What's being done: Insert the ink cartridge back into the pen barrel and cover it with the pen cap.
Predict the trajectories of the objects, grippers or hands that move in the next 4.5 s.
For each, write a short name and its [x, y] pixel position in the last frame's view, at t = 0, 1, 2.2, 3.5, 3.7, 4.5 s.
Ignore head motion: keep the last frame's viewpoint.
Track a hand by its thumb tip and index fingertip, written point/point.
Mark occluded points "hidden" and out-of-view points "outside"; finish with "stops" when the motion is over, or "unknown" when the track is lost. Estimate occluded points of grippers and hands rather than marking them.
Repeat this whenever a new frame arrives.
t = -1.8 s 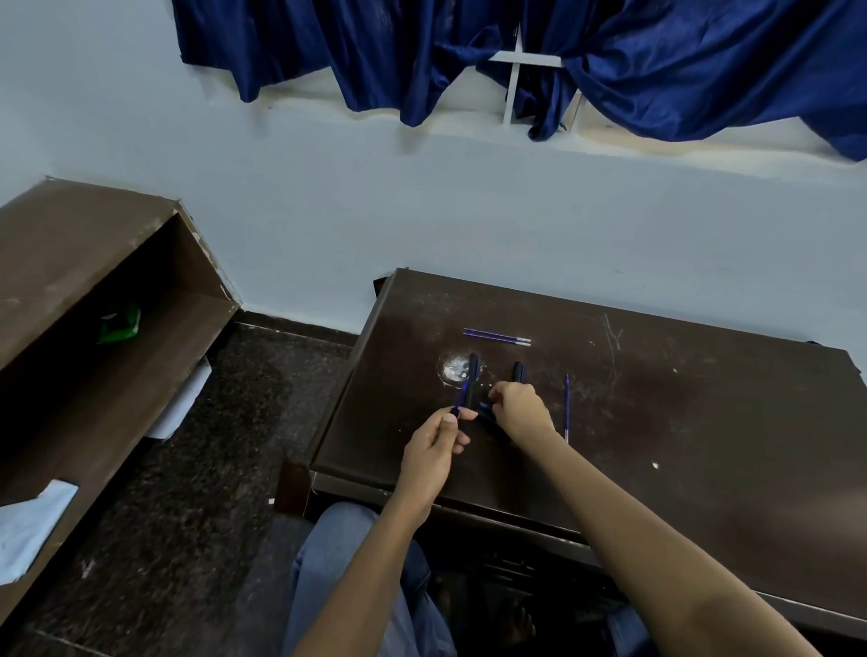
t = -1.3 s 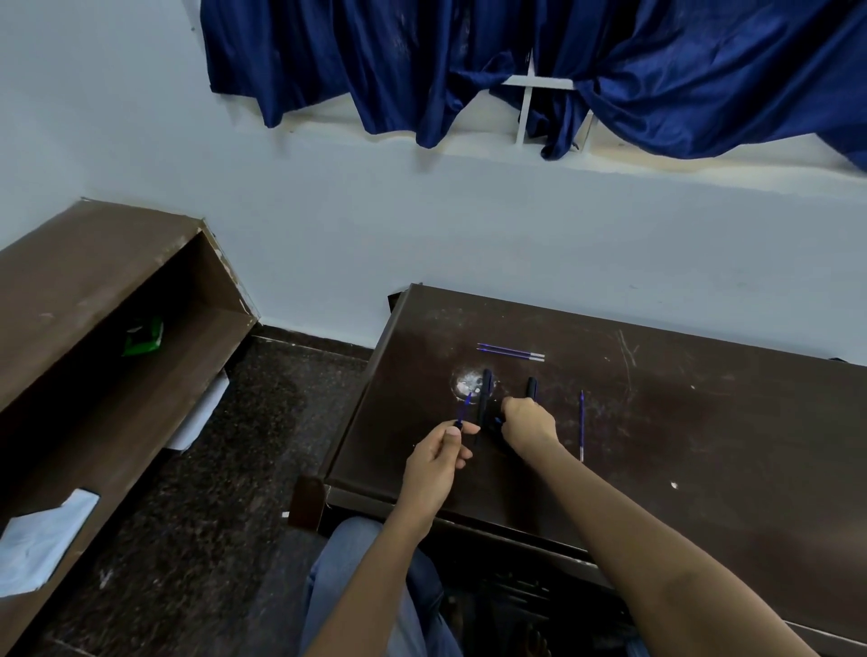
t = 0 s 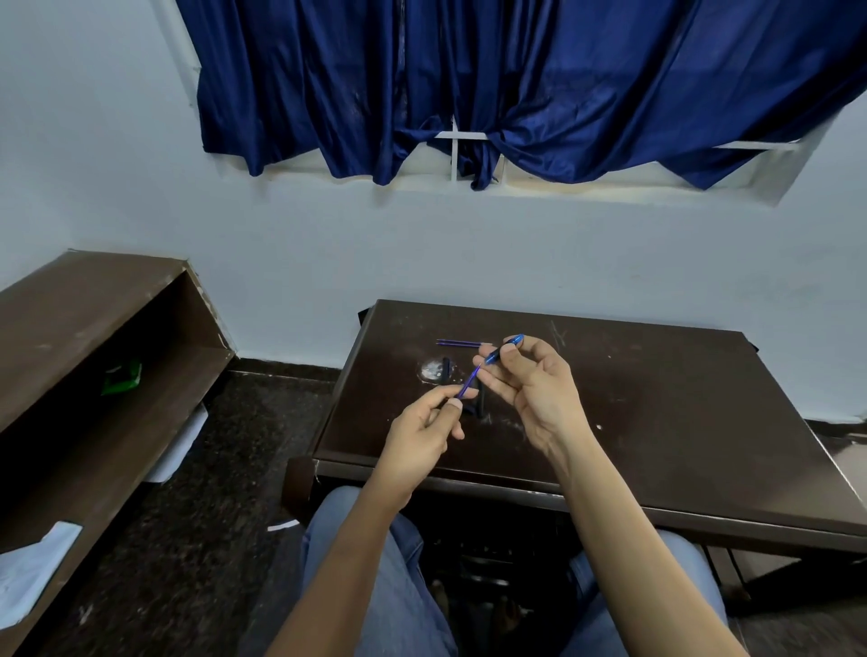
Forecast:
dark pen barrel: [455, 398] [467, 416] [470, 417] [449, 442] [455, 444] [451, 460]
blue ink cartridge: [469, 381] [478, 403] hidden hidden hidden hidden
pen grip section with blue tip: [504, 348] [501, 376] [494, 391] [477, 410] [481, 413] [476, 422]
left hand: [456, 398]/[475, 386] [465, 412]/[486, 403] [465, 406]/[475, 419] [446, 431]/[464, 438] [450, 436]/[462, 445] [448, 438]/[468, 465]
right hand: [504, 347]/[501, 341] [500, 370]/[495, 369] [493, 388]/[490, 384] [476, 405]/[478, 401] [475, 412]/[477, 408] [470, 421]/[472, 420]

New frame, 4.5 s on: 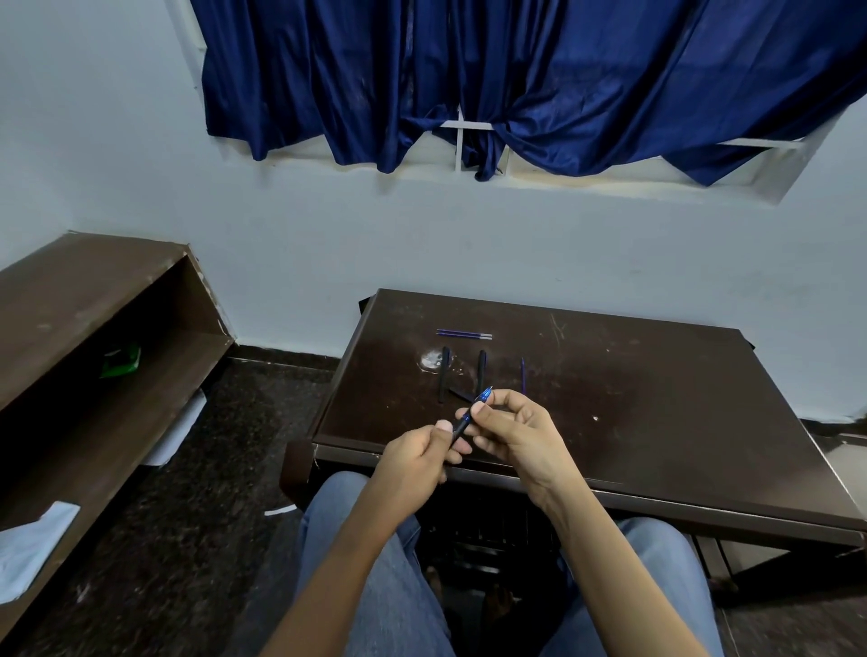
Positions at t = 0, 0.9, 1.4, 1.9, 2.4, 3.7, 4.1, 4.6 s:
dark pen barrel: [451, 442] [463, 431] [469, 430] [471, 429] [470, 418] [426, 391] [425, 390] [443, 392]
pen grip section with blue tip: [477, 405] [480, 399] [486, 399] [489, 397] [488, 385] [431, 367] [433, 368] [456, 368]
dark blue pen cap: [459, 394] [459, 394] [459, 394] [459, 394] [459, 394] hidden [461, 363] [473, 350]
left hand: [449, 420]/[467, 447] [462, 428]/[488, 443] [465, 428]/[486, 451] [471, 422]/[481, 445] [468, 418]/[483, 441] [426, 390]/[441, 398] [422, 392]/[440, 401] [438, 394]/[459, 407]
right hand: [470, 404]/[473, 403] [482, 403]/[464, 389] [484, 402]/[466, 391] [489, 398]/[454, 376] [480, 387]/[468, 383] [460, 400]/[459, 385] [468, 365]/[454, 362] [473, 340]/[468, 342]

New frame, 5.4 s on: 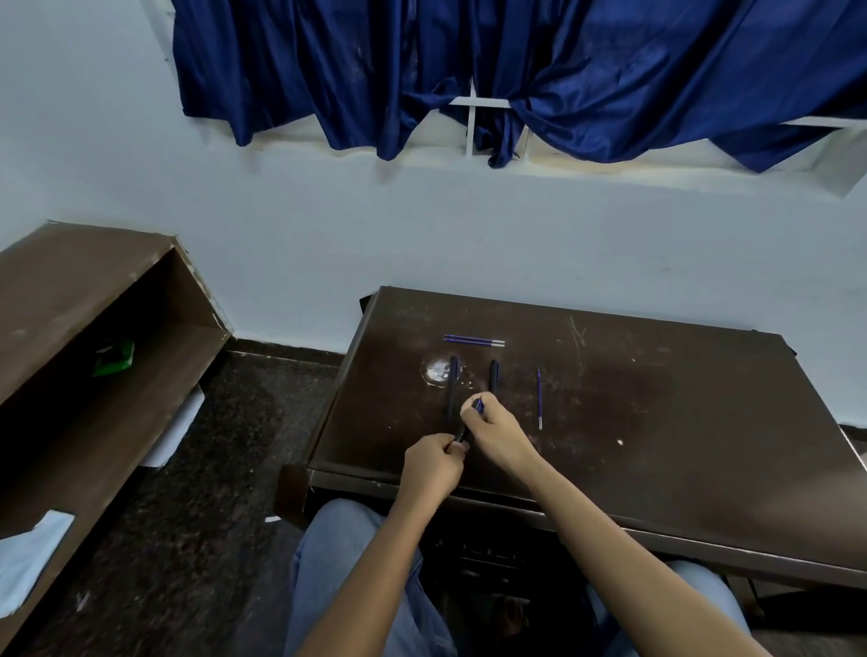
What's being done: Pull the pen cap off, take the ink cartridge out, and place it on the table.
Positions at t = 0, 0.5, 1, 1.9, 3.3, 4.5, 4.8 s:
dark pen barrel: [459, 438] [476, 370] [487, 364] [485, 384] stops
dark blue pen cap: [475, 409] [479, 363] [482, 366] stops
dark pen barrel: [450, 400] [450, 400] hidden hidden [477, 410] [439, 415] [439, 413]
dark blue pen cap: [454, 370] [454, 370] [454, 370] [454, 370] [486, 399] [467, 407] hidden
left hand: [460, 439]/[467, 445] [474, 383]/[470, 382] [487, 385]/[477, 381] [465, 385]/[446, 368] [474, 411]/[477, 425] [440, 408]/[447, 411] [437, 406]/[448, 409]
right hand: [467, 407]/[462, 411] [491, 403]/[493, 387] [494, 402]/[502, 374] [497, 406]/[502, 380] [489, 381]/[495, 419] [468, 412]/[476, 404] [459, 397]/[469, 404]

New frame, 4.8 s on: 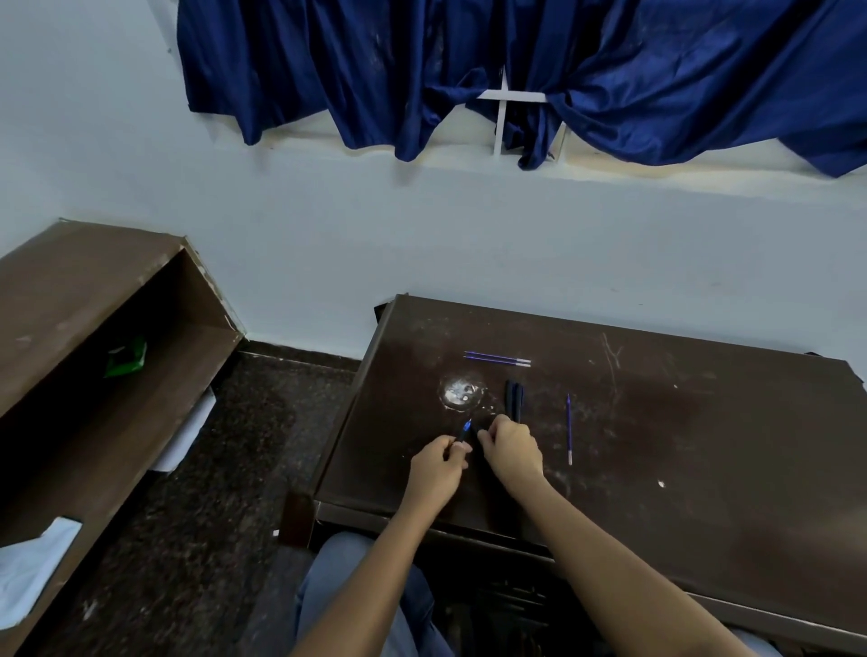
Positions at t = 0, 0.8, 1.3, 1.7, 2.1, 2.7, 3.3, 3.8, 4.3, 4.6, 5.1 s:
dark pen barrel: [458, 443] [483, 438] [481, 437] [483, 438] [485, 440] [485, 443] [475, 442] [460, 440] [454, 430] [460, 416] hidden
pen grip section with blue tip: [466, 428] [497, 419] [500, 417] [495, 417] [496, 420] [499, 423] [491, 421] [509, 391] [485, 422] [489, 423] [494, 425]
blue ink cartridge: hidden hidden hidden hidden hidden hidden hidden [472, 419] [465, 408] [471, 387] [468, 354]
left hand: [456, 441]/[468, 444] [481, 430]/[487, 462] [485, 432]/[500, 459] [480, 433]/[497, 459] [481, 434]/[497, 462] [484, 439]/[498, 466] [474, 435]/[489, 445] [455, 437]/[472, 448] [453, 427]/[469, 434] [464, 415]/[479, 421] [437, 419]/[453, 423]
right hand: [481, 428]/[491, 436] [482, 421]/[488, 459] [493, 411]/[507, 442] [495, 427]/[489, 415] [496, 431]/[484, 417] [489, 429]/[487, 420] [494, 433]/[483, 411] [502, 401]/[507, 392] [490, 412]/[487, 414] [464, 405]/[466, 399] [487, 361]/[481, 359]

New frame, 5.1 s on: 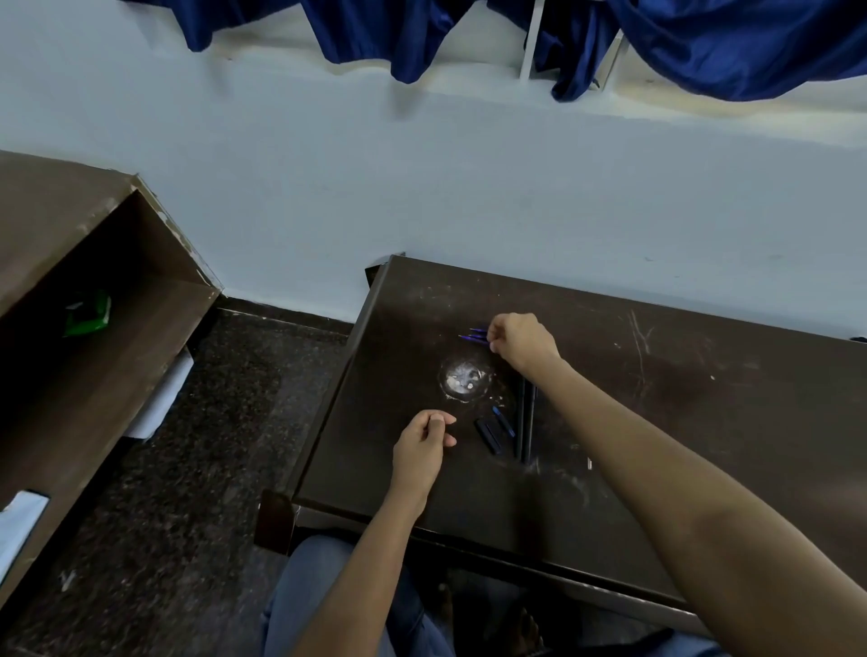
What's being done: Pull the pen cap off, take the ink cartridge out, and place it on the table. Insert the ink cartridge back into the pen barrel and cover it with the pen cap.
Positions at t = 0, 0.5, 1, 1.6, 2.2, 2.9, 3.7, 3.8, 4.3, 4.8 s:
dark pen barrel: hidden hidden hidden hidden hidden [482, 445] [486, 478] [486, 484] [462, 462] [441, 450]
blue ink cartridge: [477, 339] [486, 344] [485, 337] [485, 335] [502, 340] [503, 349] stops
blue ink cartridge: hidden hidden hidden hidden hidden [577, 408] [532, 414] [528, 416] [474, 429] [455, 422]
left hand: [438, 417]/[457, 422] [439, 417]/[458, 422] [442, 416]/[460, 421] [442, 416]/[461, 421] [445, 422]/[467, 422] [477, 440]/[501, 445] [480, 474]/[512, 478] [479, 482]/[510, 483] [458, 462]/[489, 465] [436, 450]/[459, 451]
right hand: [498, 345]/[490, 342] [504, 345]/[500, 334] [506, 339]/[497, 328] [507, 338]/[497, 330] [538, 345]/[542, 336] [588, 397]/[580, 408] [558, 396]/[544, 395] [544, 410]/[531, 408] [529, 440]/[508, 437] [508, 419]/[505, 408]

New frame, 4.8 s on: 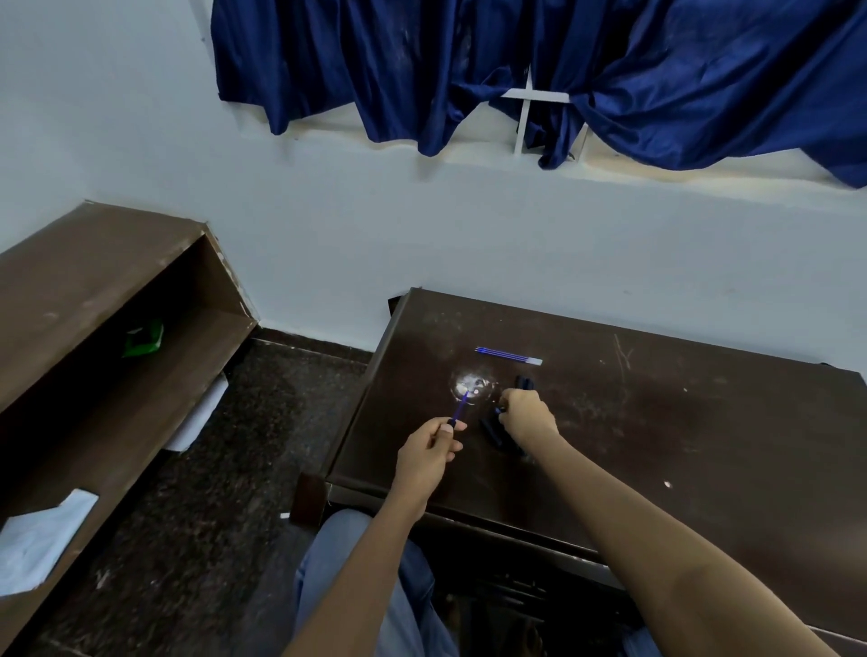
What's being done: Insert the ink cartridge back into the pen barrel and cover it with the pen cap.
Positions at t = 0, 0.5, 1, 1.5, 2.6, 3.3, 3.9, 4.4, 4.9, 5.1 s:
dark pen barrel: [451, 424] [444, 421] [475, 414] [486, 423] [497, 481] [507, 495] [493, 503] [504, 485] stops
pen grip section with blue tip: [503, 413] [490, 396] [515, 357] [532, 356] [515, 439] [528, 456] [519, 452] [522, 448] stops
blue ink cartridge: [462, 405] [454, 404] [487, 393] [500, 398] hidden hidden hidden hidden hidden hidden
left hand: [447, 424]/[465, 425] [441, 423]/[458, 423] [469, 410]/[492, 414] [480, 423]/[505, 424] [487, 473]/[513, 492] [499, 496]/[514, 499] [489, 472]/[518, 511] [502, 478]/[510, 503] [504, 468]/[505, 481] [505, 487]/[510, 497]
right hand: [506, 413]/[504, 406] [490, 404]/[491, 409] [509, 359]/[506, 363] [528, 361]/[525, 361] [517, 454]/[506, 447] [522, 476]/[511, 475] [512, 473]/[507, 475] [514, 467]/[508, 468] [517, 466]/[511, 466] [513, 467]/[504, 467]

